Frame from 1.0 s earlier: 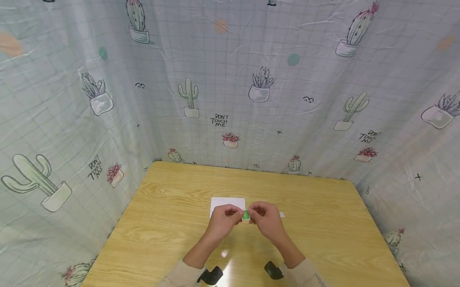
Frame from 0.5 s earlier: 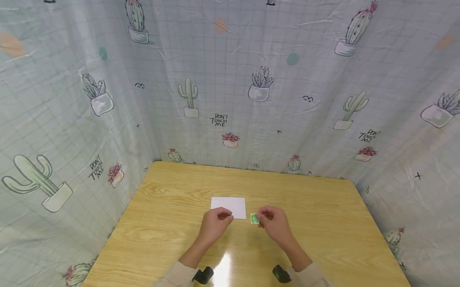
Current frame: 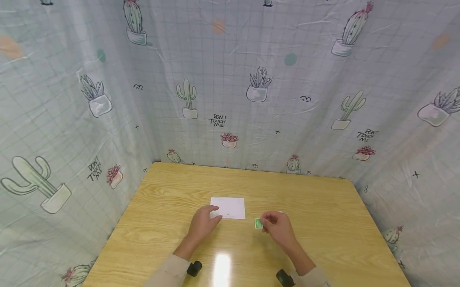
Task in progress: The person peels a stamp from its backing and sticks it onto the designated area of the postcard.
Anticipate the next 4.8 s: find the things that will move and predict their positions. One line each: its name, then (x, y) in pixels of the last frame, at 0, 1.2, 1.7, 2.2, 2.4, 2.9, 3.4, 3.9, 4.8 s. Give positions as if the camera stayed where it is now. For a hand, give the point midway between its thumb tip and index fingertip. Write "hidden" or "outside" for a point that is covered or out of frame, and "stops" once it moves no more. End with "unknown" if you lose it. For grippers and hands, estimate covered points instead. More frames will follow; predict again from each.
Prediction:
small green postage stamp: (259, 223) (252, 217) (248, 210) (246, 205) (245, 203) (243, 200) stops
right hand: (259, 221) (252, 215) (248, 209) (246, 204) (245, 202) (244, 200) stops

